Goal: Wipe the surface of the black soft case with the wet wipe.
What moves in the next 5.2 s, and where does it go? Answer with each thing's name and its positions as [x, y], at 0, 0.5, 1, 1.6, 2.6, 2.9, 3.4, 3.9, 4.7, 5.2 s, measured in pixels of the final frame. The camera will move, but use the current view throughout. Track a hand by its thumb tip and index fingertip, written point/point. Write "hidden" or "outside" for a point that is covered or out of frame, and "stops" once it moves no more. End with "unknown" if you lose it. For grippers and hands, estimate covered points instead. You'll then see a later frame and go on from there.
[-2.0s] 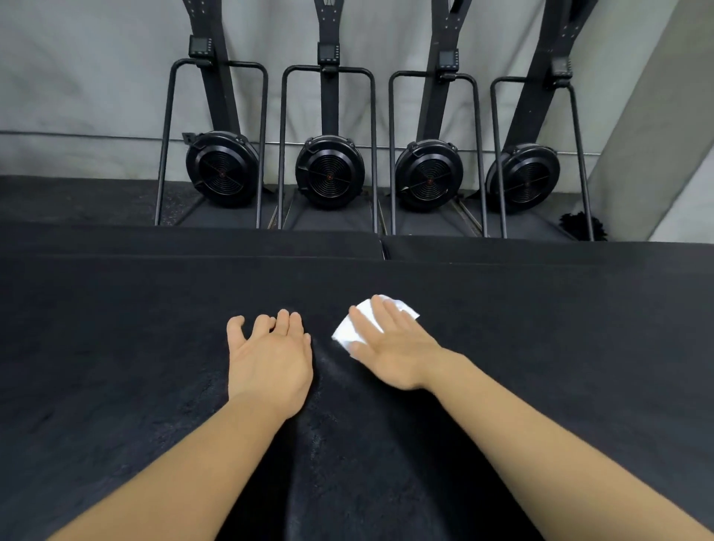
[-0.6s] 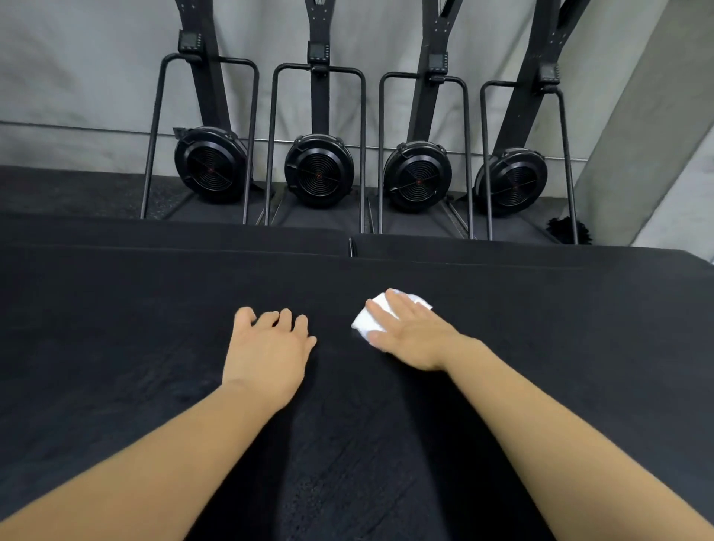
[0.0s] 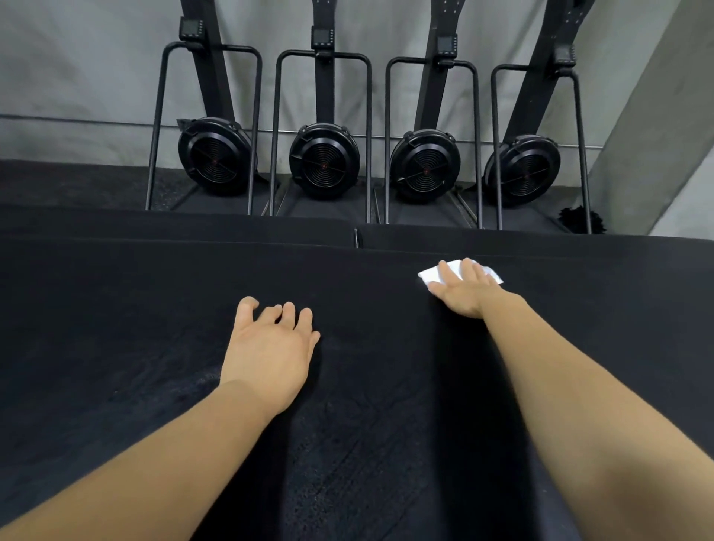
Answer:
white wet wipe: [457, 274] [383, 350] [476, 279] [395, 381] [418, 425] [460, 383] [499, 370] [435, 516] [495, 484] [524, 488]
left hand: [310, 329]/[301, 309] [310, 328]/[300, 316] [308, 330]/[299, 315] [310, 328]/[299, 317] [301, 359]/[291, 320] [323, 444]/[304, 384] [328, 439]/[306, 381] [327, 439]/[307, 383] [326, 437]/[301, 390] outside/[307, 507]
right hand: [430, 281]/[441, 261] [361, 379]/[364, 332] [451, 287]/[465, 267] [372, 410]/[385, 354] [391, 460]/[404, 393] [434, 413]/[437, 357] [464, 387]/[477, 347] [464, 539]/outside [495, 509]/[488, 540] [540, 527]/[500, 499]

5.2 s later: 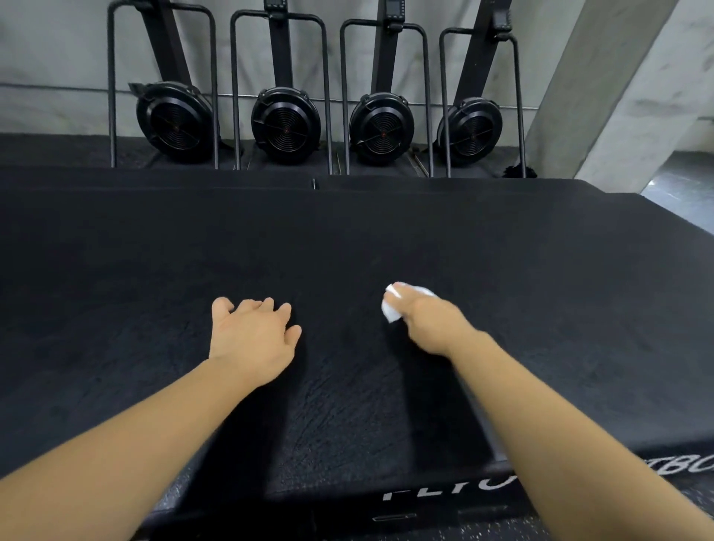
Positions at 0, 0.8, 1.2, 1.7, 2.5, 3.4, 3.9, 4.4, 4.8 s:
white wet wipe: [402, 299] [341, 371] [431, 304] [370, 358] [428, 317] [411, 344] [382, 380] [376, 405] [445, 365]
left hand: [295, 320]/[285, 316] [300, 338]/[290, 307] [298, 337]/[290, 307] [297, 338]/[287, 307] [290, 380]/[290, 340] [288, 379]/[286, 345] [288, 375]/[286, 350] [287, 401]/[285, 389] [287, 401]/[288, 389]
right hand: [407, 313]/[391, 309] [347, 398]/[318, 361] [427, 314]/[411, 315] [362, 382]/[347, 357] [409, 326]/[413, 305] [390, 357]/[396, 323] [362, 402]/[374, 352] [363, 434]/[362, 377] [422, 380]/[434, 341]

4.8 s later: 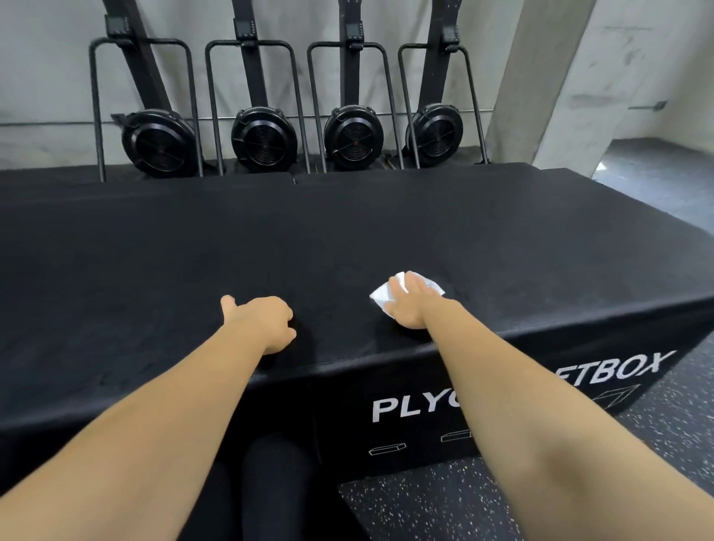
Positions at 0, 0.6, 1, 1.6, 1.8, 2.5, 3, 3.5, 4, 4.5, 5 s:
white wet wipe: [403, 290] [318, 337] [428, 298] [349, 337] [372, 332] [432, 320] [399, 324] [479, 300] [401, 303] [460, 261] [365, 290]
left hand: [286, 320]/[287, 318] [283, 324]/[285, 328] [303, 321]/[284, 333] [296, 319]/[284, 336] [319, 313]/[319, 321] [330, 320]/[323, 320] [331, 319]/[325, 325] [331, 319]/[327, 325] [343, 276]/[332, 269] [343, 277]/[339, 266] [338, 278]/[338, 267]
right hand: [385, 300]/[395, 276] [307, 358]/[310, 316] [411, 308]/[419, 286] [327, 354]/[346, 316] [359, 351]/[362, 313] [409, 331]/[431, 301] [388, 341]/[388, 309] [456, 305]/[473, 285] [389, 319]/[386, 289] [447, 271]/[447, 250] [358, 310]/[351, 280]

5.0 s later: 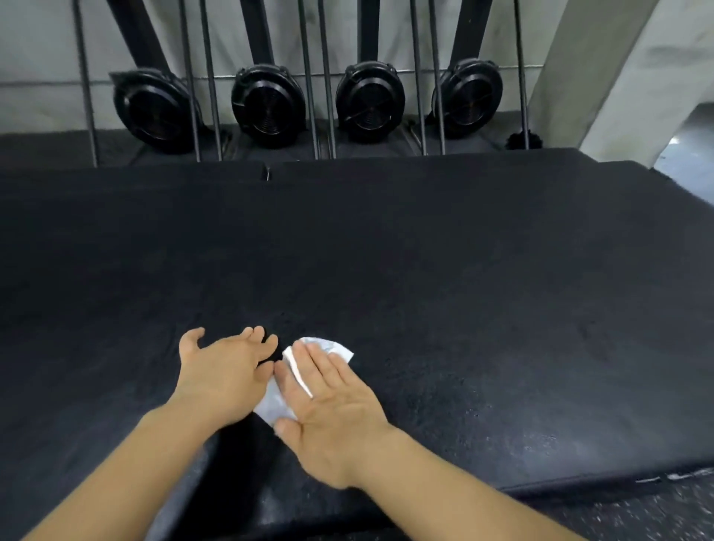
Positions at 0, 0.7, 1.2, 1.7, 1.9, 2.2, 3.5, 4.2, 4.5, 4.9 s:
white wet wipe: [299, 376] [412, 332] [350, 380] [431, 285] [392, 316] [336, 372] [397, 261] [333, 277] [406, 239] [362, 256]
left hand: [265, 351]/[276, 325] [293, 399]/[274, 358] [296, 399]/[275, 375] [295, 396]/[275, 366] [297, 396]/[274, 376] [296, 396]/[274, 389] [309, 340]/[276, 276] [310, 343]/[286, 275] [304, 308]/[278, 271] [298, 242]/[283, 229]
right hand: [281, 413]/[282, 356] [389, 350]/[396, 308] [336, 413]/[331, 358] [407, 300]/[415, 270] [369, 335]/[377, 297] [320, 407]/[317, 352] [376, 279]/[379, 250] [319, 295]/[322, 263] [387, 253]/[392, 229] [341, 269]/[350, 241]

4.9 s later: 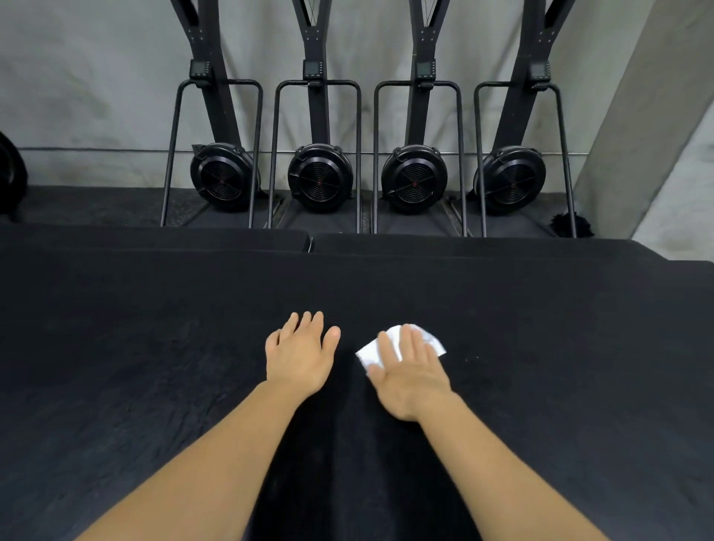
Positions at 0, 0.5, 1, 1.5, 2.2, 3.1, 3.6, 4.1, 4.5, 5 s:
white wet wipe: [398, 347] [431, 313] [396, 312] [421, 288] [362, 298] [366, 286] [412, 260] [367, 268] [400, 267] [468, 266]
left hand: [330, 325]/[317, 308] [343, 321]/[328, 301] [338, 322]/[330, 301] [338, 321]/[329, 301] [340, 319]/[330, 299] stops
right hand: [373, 360]/[385, 327] [413, 323]/[417, 299] [376, 323]/[390, 296] [403, 297]/[409, 278] [349, 311]/[350, 288] [349, 296]/[357, 274] [395, 264]/[401, 253] [350, 277]/[358, 260] [380, 273]/[386, 266] [448, 273]/[457, 257]

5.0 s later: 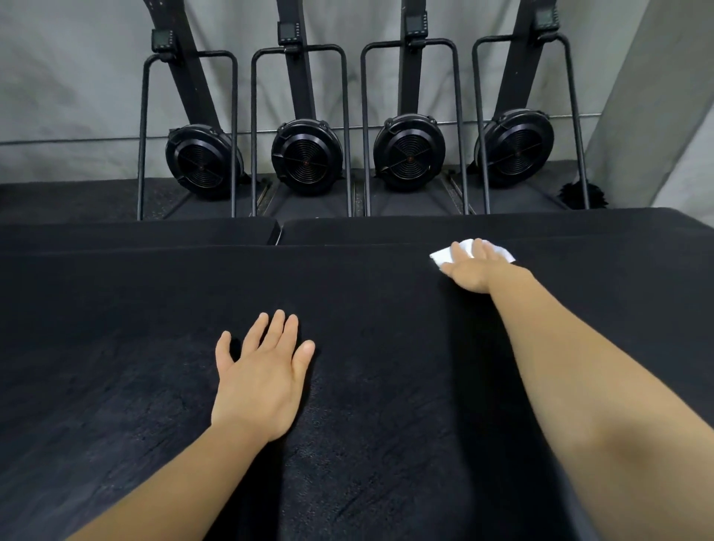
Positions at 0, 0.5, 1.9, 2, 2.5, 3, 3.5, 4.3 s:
white wet wipe: [470, 253] [386, 319] [460, 282] [480, 267] [477, 288] [467, 295] [505, 282] [514, 292]
right hand: [444, 264]/[455, 241] [369, 342]/[369, 303] [442, 295]/[442, 279] [460, 276]/[463, 266] [451, 303]/[460, 279] [445, 314]/[445, 287] [472, 293]/[488, 268] [486, 304]/[492, 279]

